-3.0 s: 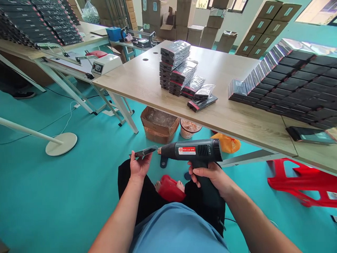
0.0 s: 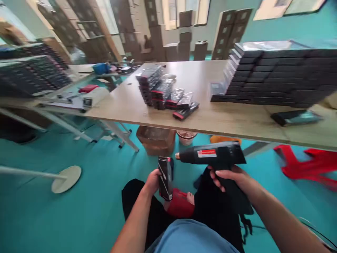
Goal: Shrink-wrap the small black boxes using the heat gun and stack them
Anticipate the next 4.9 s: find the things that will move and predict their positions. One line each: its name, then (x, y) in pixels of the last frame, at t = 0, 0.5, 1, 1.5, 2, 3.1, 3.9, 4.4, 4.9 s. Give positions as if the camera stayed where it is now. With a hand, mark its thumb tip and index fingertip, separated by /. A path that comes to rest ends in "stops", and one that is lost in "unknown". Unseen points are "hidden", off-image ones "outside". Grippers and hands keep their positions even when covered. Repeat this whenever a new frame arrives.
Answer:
black heat gun: (216, 155) (192, 159) (192, 187) (189, 170) (190, 172) (199, 163) (180, 161) (171, 189) (176, 157)
small black box with red edge: hidden (156, 180) (148, 177) (139, 175) (141, 175) (151, 181) (152, 180) (151, 178) (151, 182)
right hand: (208, 171)/(204, 170) (193, 180)/(192, 178) (193, 207)/(191, 208) (190, 192)/(184, 187) (192, 193)/(189, 189) (199, 175)/(194, 173) (180, 188)/(181, 187) (182, 206)/(182, 206) (176, 182)/(177, 180)

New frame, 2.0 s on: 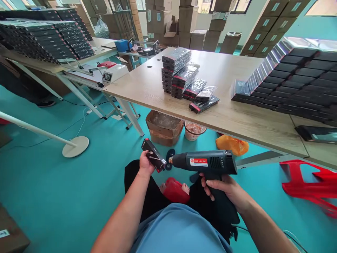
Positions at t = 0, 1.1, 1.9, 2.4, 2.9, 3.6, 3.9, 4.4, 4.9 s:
black heat gun: (207, 162) (216, 157) (199, 150) (186, 172) (196, 145) (200, 167) (196, 164) (208, 158) (210, 158)
small black box with red edge: (154, 155) (162, 163) (163, 162) (162, 160) (162, 163) (154, 153) (150, 153) (153, 154) (154, 155)
left hand: (150, 150)/(151, 151) (158, 154)/(169, 152) (160, 152)/(169, 154) (158, 152)/(166, 153) (158, 152)/(167, 152) (147, 146)/(157, 145) (142, 149)/(152, 146) (142, 152)/(151, 148) (148, 152)/(153, 146)
right hand: (207, 181)/(202, 177) (214, 168)/(209, 166) (195, 173)/(195, 173) (195, 189)/(195, 189) (192, 167)/(193, 166) (201, 189)/(201, 192) (195, 182)/(194, 185) (201, 173)/(198, 171) (208, 173)/(202, 170)

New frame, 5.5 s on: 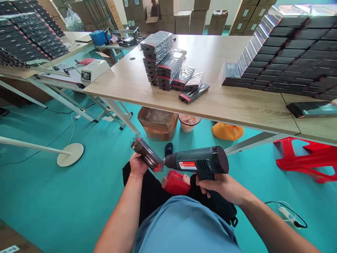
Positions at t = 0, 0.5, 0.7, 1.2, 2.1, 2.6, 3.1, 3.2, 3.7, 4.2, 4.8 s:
black heat gun: (200, 161) (203, 158) (203, 148) (194, 167) (197, 150) (210, 153) (222, 156) (210, 150) (196, 151) (206, 149) (194, 151)
small black box with red edge: (147, 155) (150, 156) (156, 159) (153, 159) hidden hidden (171, 151) (162, 153) (156, 154) (161, 151) (156, 153)
left hand: (142, 154)/(143, 148) (145, 154)/(147, 149) (150, 155)/(153, 151) (149, 155)/(151, 151) unknown
right hand: (199, 183)/(199, 184) (204, 177)/(198, 174) (202, 166)/(196, 162) (199, 187)/(199, 185) (189, 171)/(194, 173) unknown

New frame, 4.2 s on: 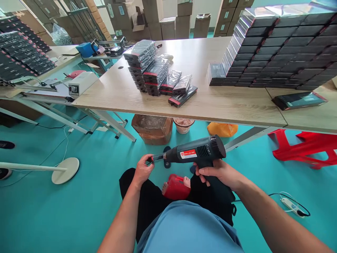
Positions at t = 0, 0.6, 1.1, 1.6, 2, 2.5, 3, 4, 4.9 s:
black heat gun: (197, 152) (186, 155) (198, 150) (196, 148) (197, 151) (195, 151) (186, 148) (179, 171) (191, 148)
small black box with red edge: (155, 158) (151, 160) (157, 158) (161, 157) (157, 158) (157, 159) (155, 159) (148, 169) (155, 172)
left hand: (152, 162)/(154, 157) (152, 163)/(155, 157) (151, 162)/(154, 156) (153, 161)/(158, 154) (151, 161)/(155, 154) (152, 163)/(155, 156) (150, 162)/(153, 156) (141, 156)/(149, 158) (145, 158)/(159, 159)
right hand: (196, 169)/(194, 166) (186, 176)/(187, 175) (198, 167)/(195, 165) (190, 169)/(192, 169) (195, 169)/(193, 166) (192, 171)/(191, 169) (183, 171)/(183, 167) (187, 194)/(184, 189) (189, 161)/(187, 161)

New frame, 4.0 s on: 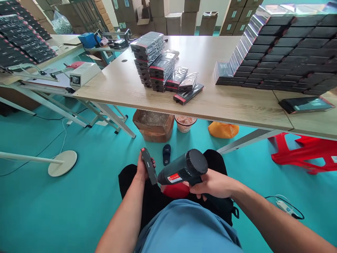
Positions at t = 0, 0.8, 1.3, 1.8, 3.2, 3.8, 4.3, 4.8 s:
black heat gun: (183, 169) (196, 147) (181, 164) (194, 159) outside (278, 179) (238, 148) (216, 136)
small black box with red edge: (149, 166) (156, 169) (144, 163) hidden (221, 153) (200, 151) (186, 144) (178, 145)
left hand: (142, 152)/(150, 155) (147, 154)/(161, 157) (138, 158)/(145, 156) unknown
right hand: (191, 193)/(188, 188) (194, 160)/(191, 160) (183, 183)/(185, 184) (193, 179)/(191, 178) outside/(297, 234) (259, 194)/(250, 187) (231, 160)/(227, 161) (212, 151)/(210, 152)

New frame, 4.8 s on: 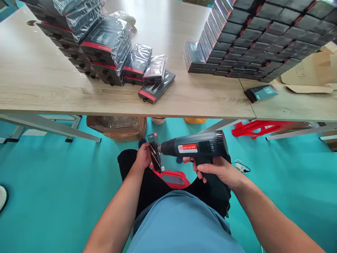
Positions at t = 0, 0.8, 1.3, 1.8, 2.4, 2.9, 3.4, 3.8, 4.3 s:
black heat gun: (199, 147) (227, 152) (225, 160) (210, 166) (227, 155) (229, 156) (218, 146) (217, 170) (213, 146)
small black box with red edge: (156, 153) (164, 160) (156, 151) (151, 148) (156, 148) (161, 149) (165, 154) (158, 152) (161, 161)
left hand: (150, 144)/(152, 143) (161, 145)/(171, 144) (146, 141)/(155, 141) (149, 142)/(155, 142) (146, 144)/(151, 142) (154, 149)/(156, 143) (160, 149)/(161, 145) (153, 146)/(155, 142) (159, 145)/(168, 146)
right hand: (198, 169)/(195, 168) (223, 168)/(217, 165) (223, 183)/(216, 178) (214, 190)/(209, 188) (224, 173)/(216, 168) (230, 174)/(221, 168) (218, 168)/(213, 165) (221, 196)/(217, 192) (212, 165)/(206, 162)

